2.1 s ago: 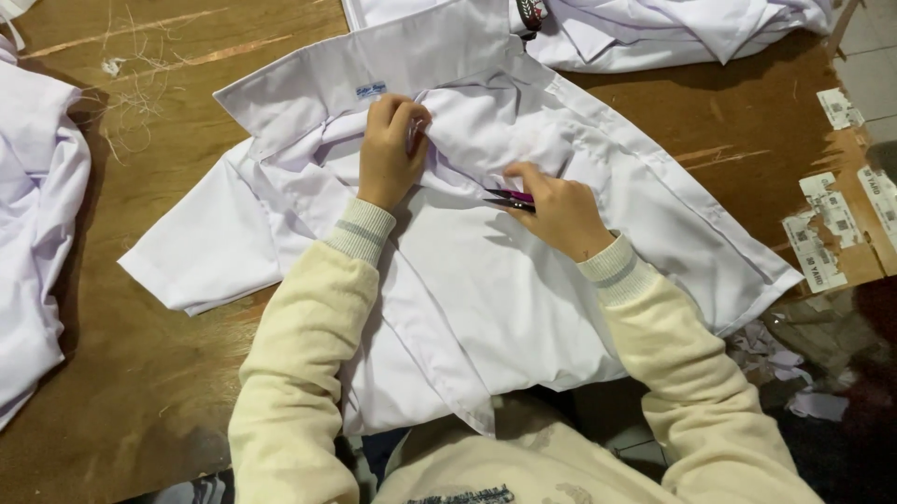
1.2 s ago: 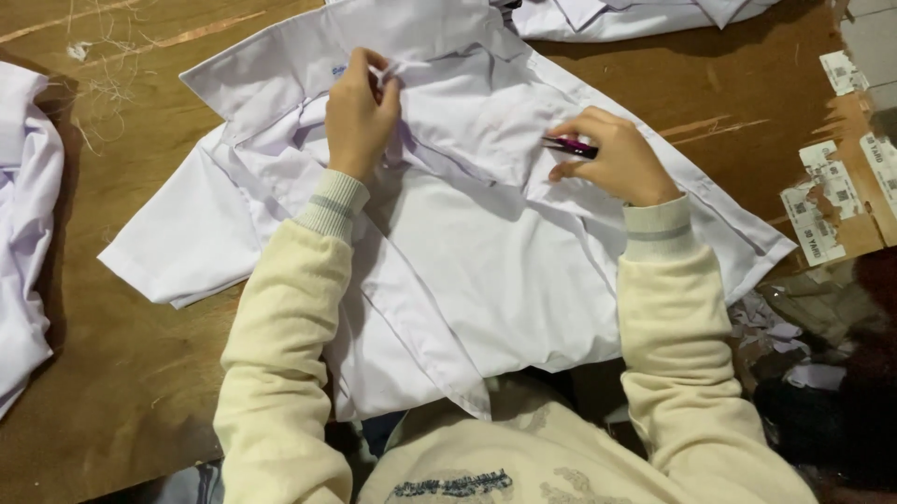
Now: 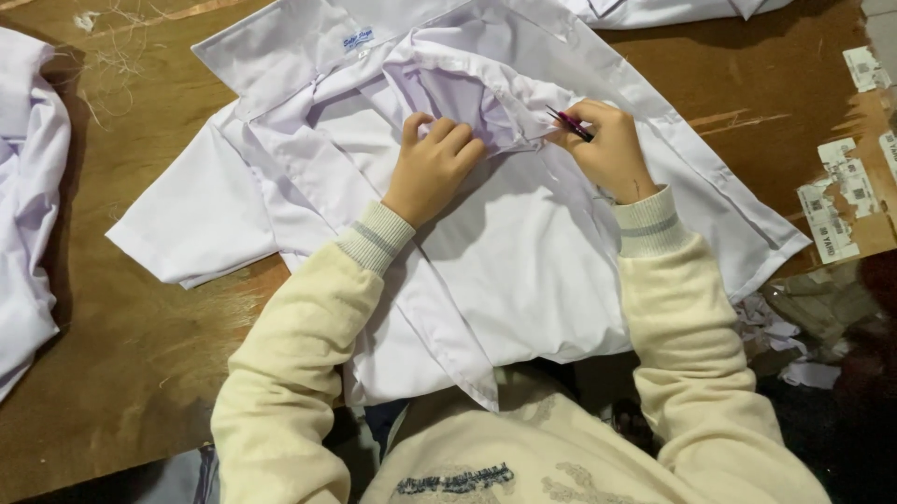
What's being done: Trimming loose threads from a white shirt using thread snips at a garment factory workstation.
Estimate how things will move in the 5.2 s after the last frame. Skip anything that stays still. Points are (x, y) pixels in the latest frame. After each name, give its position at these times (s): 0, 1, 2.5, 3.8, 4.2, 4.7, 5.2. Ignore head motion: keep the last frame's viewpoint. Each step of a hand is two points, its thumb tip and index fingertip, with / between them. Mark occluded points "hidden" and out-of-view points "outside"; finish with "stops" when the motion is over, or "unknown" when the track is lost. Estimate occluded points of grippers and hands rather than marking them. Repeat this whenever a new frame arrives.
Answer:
black and magenta thread snips: (572, 125) (577, 97) (580, 98) (661, 66) (585, 163) (576, 150) (584, 107)
left hand: (478, 144)/(470, 155) (483, 156)/(486, 161) (453, 130)/(447, 122) (478, 100)/(459, 100) (442, 189)/(438, 181) (415, 229)/(407, 211) (417, 197)/(406, 185)
right hand: (547, 133)/(557, 125) (550, 96)/(561, 111) (564, 86)/(557, 109) (638, 69)/(647, 57) (550, 173)/(574, 146) (570, 160)/(572, 150) (572, 115)/(583, 106)

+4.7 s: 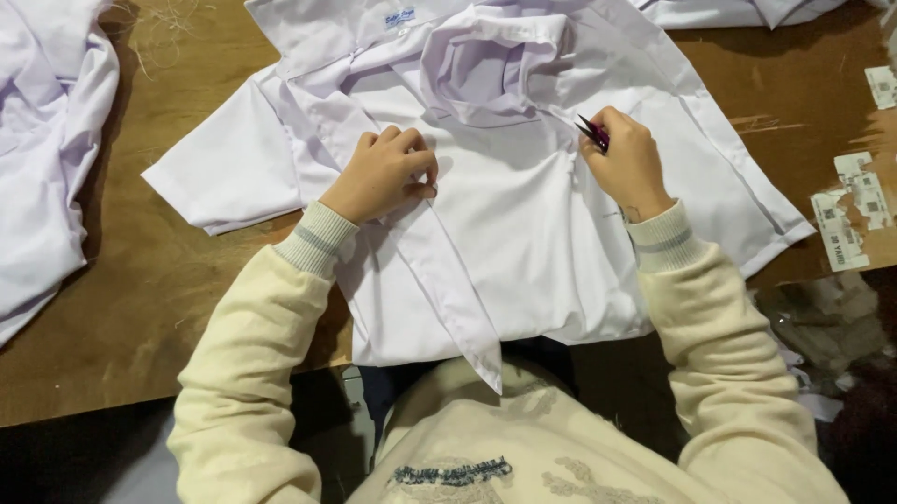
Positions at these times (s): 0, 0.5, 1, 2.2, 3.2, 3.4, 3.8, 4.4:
black and magenta thread snips: (596, 134) (607, 92) (559, 181) (474, 305) (486, 317) (482, 327) stops
left hand: (433, 198)/(427, 178) (438, 166)/(429, 152) (301, 50)/(279, 44) (289, 40)/(280, 62) (304, 63)/(298, 28) (306, 63)/(300, 30) (291, 68)/(300, 36) (412, 243)/(404, 182)
right hand: (589, 144)/(592, 134) (595, 100)/(606, 91) (523, 190)/(540, 165) (461, 310)/(477, 298) (483, 321)/(485, 304) (482, 324)/(488, 315) (467, 334)/(483, 317) (462, 335)/(482, 314)

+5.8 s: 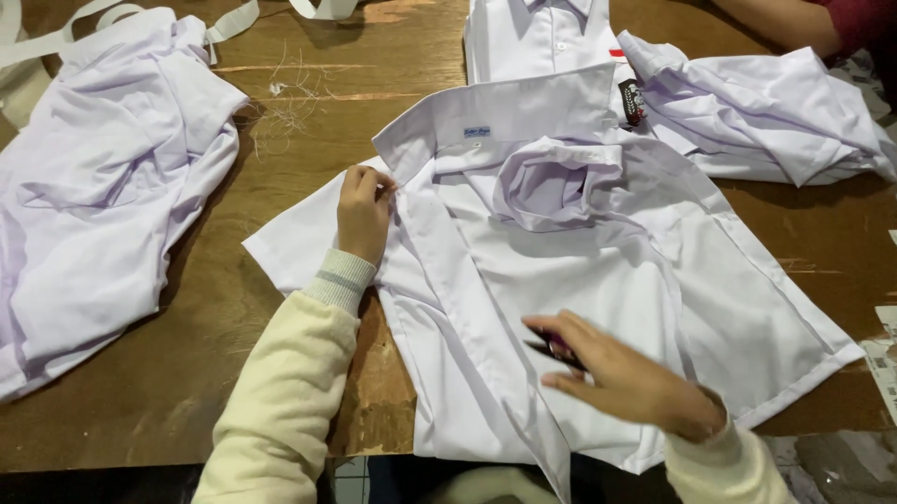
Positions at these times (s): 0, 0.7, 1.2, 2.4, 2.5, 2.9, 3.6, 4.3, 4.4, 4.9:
black and magenta thread snips: (558, 349) (422, 185) (421, 183) (416, 189) (414, 189) (407, 189) (408, 187) (403, 184) stops
left hand: (390, 188)/(388, 187) (391, 180)/(387, 181) (387, 178)/(379, 170) (390, 185)/(382, 187) stops
right hand: (542, 382)/(524, 326) (408, 186)/(414, 163) (409, 189)/(415, 167) (407, 195)/(409, 175) (406, 197)/(407, 177) (407, 199)/(403, 179) (405, 195)/(404, 177) stops

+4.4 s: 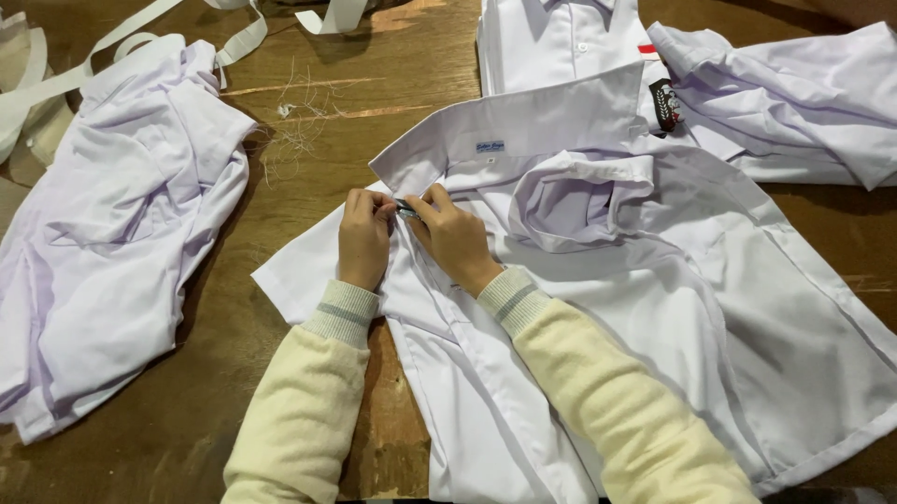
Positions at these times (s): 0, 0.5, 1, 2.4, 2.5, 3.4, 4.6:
black and magenta thread snips: (409, 210) (408, 209) (409, 209) (555, 80) (553, 80) (582, 68) (484, 203)
left hand: (395, 202)/(387, 207) (397, 203)/(389, 209) (395, 203)/(386, 209) (409, 199)/(415, 183) (426, 225)/(431, 221) (411, 207)/(411, 212) (375, 169)/(376, 166)
right hand: (413, 218)/(407, 199) (413, 217)/(408, 201) (413, 215)/(410, 200) (553, 96)/(553, 76) (551, 96)/(552, 76) (579, 84)/(577, 66) (472, 238)/(483, 210)

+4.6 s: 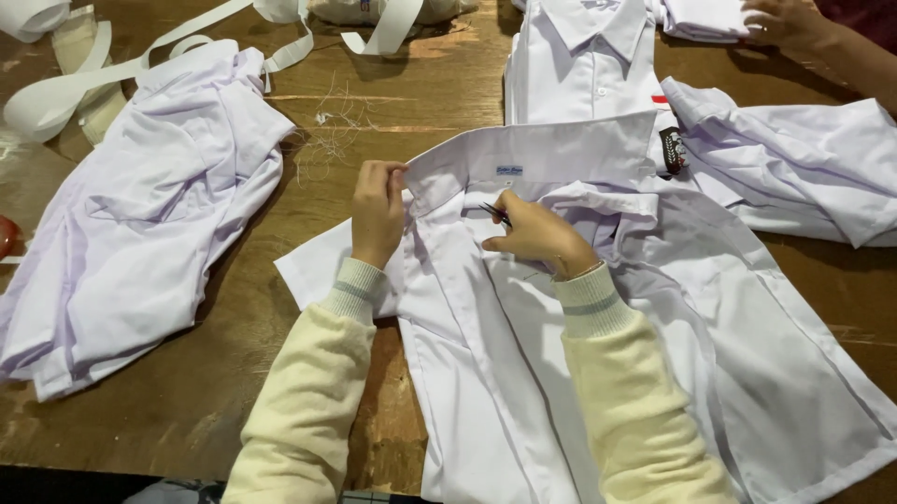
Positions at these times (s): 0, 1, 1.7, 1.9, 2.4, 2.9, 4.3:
black and magenta thread snips: (499, 216) (530, 209) (508, 187) (525, 182) (556, 164) (521, 177) (545, 171)
left hand: (403, 173)/(404, 171) (404, 184)/(400, 187) (405, 185)/(401, 187) (404, 185)/(402, 187) (403, 184)/(391, 174) (501, 214)/(495, 186) (316, 129)/(313, 118)
right hand: (485, 246)/(497, 222) (520, 235)/(525, 209) (497, 203)/(511, 184) (507, 206)/(518, 187) (528, 189)/(544, 169) (489, 196)/(503, 180) (519, 187)/(522, 179)

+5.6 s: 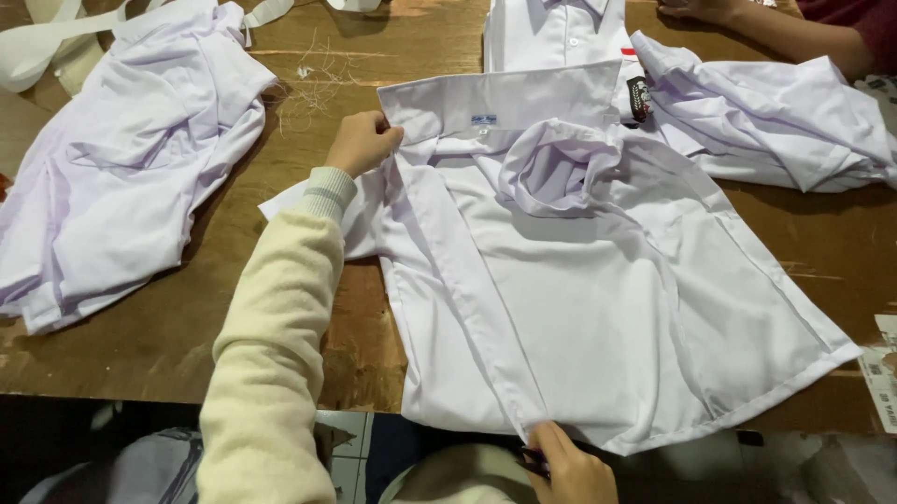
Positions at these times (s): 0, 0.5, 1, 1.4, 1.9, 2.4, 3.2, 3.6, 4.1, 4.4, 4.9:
white short-sleeved shirt: (540, 266) (549, 268) (548, 261) (547, 251) (551, 254) (545, 254) (534, 253) (534, 255) (546, 261) (552, 260) (560, 263)
black and magenta thread snips: (535, 458) (611, 460) (598, 461) (686, 442) (783, 279) (781, 289) (781, 289) (781, 289) (781, 289) (780, 282) (791, 271)
left hand: (396, 130)/(387, 144) (461, 106)/(460, 123) (474, 150)/(465, 111) (549, 317)/(568, 302) (513, 327)/(515, 328) (476, 346)/(474, 341) (469, 345)/(470, 341) (469, 345)/(470, 341) (476, 347)/(474, 343) (483, 343)/(481, 343) (488, 340)/(493, 336)
right hand: (529, 467)/(538, 448) (591, 451)/(605, 453) (577, 457)/(588, 450) (656, 445)/(662, 417) (767, 284)/(788, 268) (676, 272)/(684, 243) (517, 236)/(523, 235) (556, 204)/(558, 212) (817, 209)/(829, 202) (784, 285)/(800, 280) (774, 283)/(789, 283)

